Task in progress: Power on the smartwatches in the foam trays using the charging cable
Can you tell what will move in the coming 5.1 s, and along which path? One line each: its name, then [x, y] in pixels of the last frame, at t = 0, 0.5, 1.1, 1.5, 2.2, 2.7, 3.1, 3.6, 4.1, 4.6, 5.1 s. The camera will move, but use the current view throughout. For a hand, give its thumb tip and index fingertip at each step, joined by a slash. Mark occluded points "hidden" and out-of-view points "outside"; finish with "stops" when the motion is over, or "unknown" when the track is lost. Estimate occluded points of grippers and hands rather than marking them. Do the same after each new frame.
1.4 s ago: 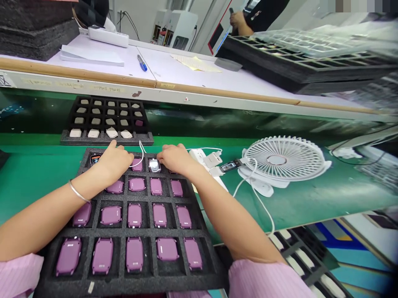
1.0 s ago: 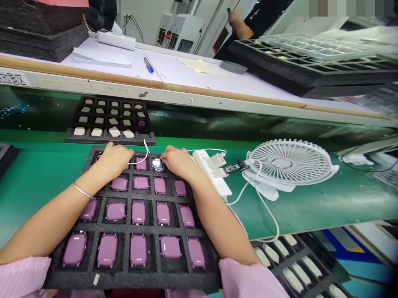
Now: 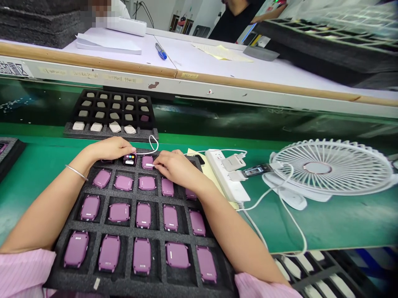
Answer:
white charging cable: [154, 142] [153, 141] [151, 142] [142, 134] [135, 153] [132, 148] [134, 147] [136, 144] [135, 144] [131, 148] [132, 144]
white charging cable: [254, 205] [253, 206] [255, 205] [254, 210] [258, 200] [252, 205] [250, 213] [257, 208] [256, 212] stops
purple smartwatch: [190, 194] [190, 194] hidden hidden [191, 190] [191, 189] [189, 186] [188, 183] hidden hidden hidden
left hand: [138, 151]/[130, 160] [136, 153]/[133, 160] [131, 154]/[130, 159] [111, 126]/[110, 125] [102, 184]/[103, 181] [105, 173]/[105, 175] [105, 170]/[105, 175] [107, 169]/[105, 171] [105, 168]/[105, 172] [104, 172]/[105, 176] [104, 164]/[102, 165]
right hand: [156, 165]/[154, 168] [157, 156]/[153, 159] [151, 156]/[149, 160] [162, 150]/[160, 152] [205, 195]/[197, 197] [201, 183]/[195, 184] [195, 181]/[190, 181] [196, 179]/[190, 181] [180, 182]/[173, 185] [174, 175]/[170, 178] [174, 176]/[168, 177]

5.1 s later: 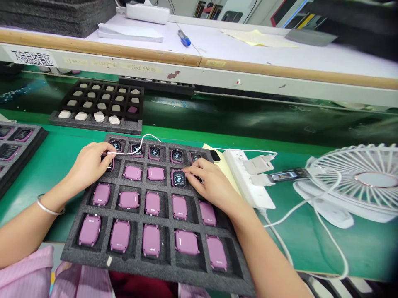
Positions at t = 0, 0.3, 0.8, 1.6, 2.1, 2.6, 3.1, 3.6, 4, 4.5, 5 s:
white charging cable: [145, 136] [147, 136] [149, 129] [149, 130] [150, 133] [157, 139] [154, 140] [149, 134] [150, 134] stops
white charging cable: [280, 220] [280, 221] [289, 224] [292, 220] [284, 224] [285, 221] [284, 224] [282, 210] [266, 213] [265, 210] [258, 212]
left hand: [116, 154]/[114, 156] [119, 157]/[117, 159] [133, 176]/[131, 169] [133, 175]/[131, 168] [133, 160]/[137, 161] [138, 166]/[138, 169] [134, 175]/[138, 167] [134, 162]/[137, 165] [135, 162]/[141, 162] [135, 161]/[136, 164] [137, 163]/[137, 167]
right hand: [186, 172]/[180, 173] [186, 172]/[179, 173] [179, 170]/[173, 169] [186, 163]/[176, 161] [190, 171]/[185, 176] [192, 161]/[188, 166] [163, 177]/[162, 182] [167, 167]/[162, 174] [162, 167]/[155, 167] [169, 169]/[163, 171] [165, 169]/[163, 173]

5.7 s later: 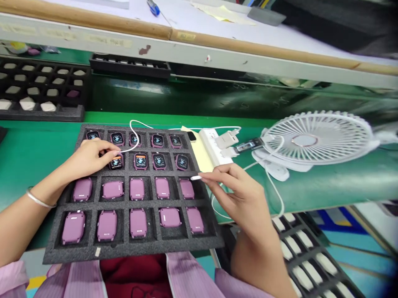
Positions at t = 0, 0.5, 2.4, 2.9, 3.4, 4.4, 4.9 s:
white charging cable: [133, 122] [127, 104] hidden hidden [130, 135] [126, 138] [127, 137]
white charging cable: [215, 209] [237, 169] [241, 167] [247, 164] [242, 164] [230, 174] [229, 174]
left hand: [119, 153]/[120, 155] [64, 134]/[62, 130] unknown
right hand: [207, 176]/[197, 175] [207, 194]/[200, 194] [202, 183]/[193, 178] [201, 177]/[197, 183] [198, 181]/[193, 185] [178, 191]/[174, 197] [181, 189]/[174, 195]

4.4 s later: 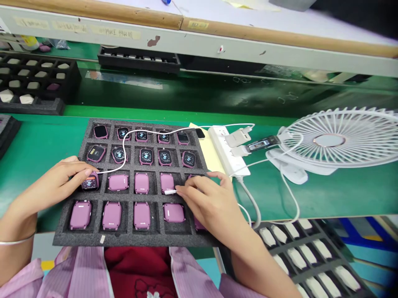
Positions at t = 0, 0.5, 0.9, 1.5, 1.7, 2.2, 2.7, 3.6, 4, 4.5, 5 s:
white charging cable: [132, 132] [133, 131] [134, 130] [134, 124] [135, 123] [144, 119] [143, 123] [143, 124] [140, 125] stops
white charging cable: [239, 170] [239, 170] [238, 172] [231, 180] [233, 178] [233, 180] [230, 180] [224, 182] [215, 180] [208, 179] [209, 180]
left hand: [93, 175]/[98, 178] [93, 172]/[98, 177] [95, 174]/[96, 174] [99, 171]/[104, 169] [97, 169]/[104, 161] [118, 186]/[115, 183] [117, 187]/[124, 186] [123, 174]/[122, 174] [120, 174]/[123, 181] stops
right hand: [183, 186]/[179, 192] [186, 183]/[178, 190] [182, 174]/[177, 180] [180, 176]/[175, 180] [180, 176]/[175, 181] [180, 176]/[175, 181] [179, 175]/[175, 180] [164, 183]/[158, 187] [159, 179]/[152, 185] [156, 174]/[153, 180] [155, 173]/[153, 181]

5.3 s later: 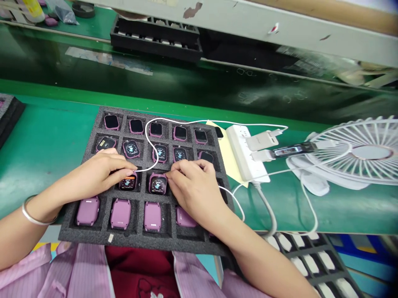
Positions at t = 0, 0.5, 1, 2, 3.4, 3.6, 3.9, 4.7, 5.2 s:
white charging cable: [160, 118] [158, 158] [182, 151] [183, 142] hidden [177, 147] [178, 145] [197, 145] [202, 142]
white charging cable: [238, 188] [248, 195] [261, 208] [278, 198] [267, 216] [270, 214] [272, 217] [279, 220] [283, 224]
purple smartwatch: [121, 213] [121, 213] [121, 213] [118, 202] hidden [121, 215] [121, 215] hidden hidden
purple smartwatch: [152, 216] [152, 216] [152, 216] [152, 216] [152, 216] [152, 216] [152, 216] [155, 222] [157, 226]
purple smartwatch: [185, 217] [185, 217] [185, 217] [185, 217] [195, 231] [196, 219] [188, 224] stops
left hand: [135, 172]/[138, 174] [76, 199]/[80, 194] [124, 236]/[129, 229] [122, 211]/[128, 198] unknown
right hand: [169, 173]/[168, 181] [234, 212]/[227, 212] [258, 239]/[246, 238] [243, 223]/[229, 224] [215, 236]/[218, 252] [221, 217]/[208, 212] [209, 216]/[196, 218] [210, 216]/[198, 220] [210, 215]/[199, 217]

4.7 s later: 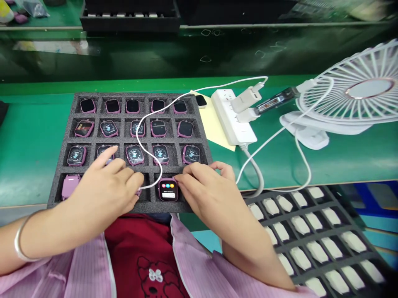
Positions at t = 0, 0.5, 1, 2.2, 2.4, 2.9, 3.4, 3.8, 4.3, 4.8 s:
white charging cable: [162, 109] [164, 104] [157, 107] [113, 128] [113, 129] [125, 125] [130, 124] stops
white charging cable: [244, 166] [245, 168] [239, 173] [186, 205] [186, 202] [201, 196] [209, 196] stops
purple smartwatch: [70, 185] [70, 185] [70, 185] [84, 213] [81, 217] [94, 197] [100, 193] stops
left hand: [135, 185]/[135, 183] [141, 182]/[142, 187] [140, 186]/[144, 186] [73, 218]/[91, 213] [74, 225]/[89, 203] [82, 197]/[100, 161] [96, 213]/[104, 180] [97, 212]/[104, 182] [95, 209]/[104, 179] [96, 208]/[102, 180]
right hand: [183, 176]/[176, 184] [181, 174]/[175, 180] [151, 184]/[143, 181] [113, 196]/[97, 200] [110, 202]/[95, 207] [113, 183]/[110, 190] [115, 179]/[118, 188] [115, 179]/[114, 186] [114, 180]/[111, 185] [113, 180]/[111, 183]

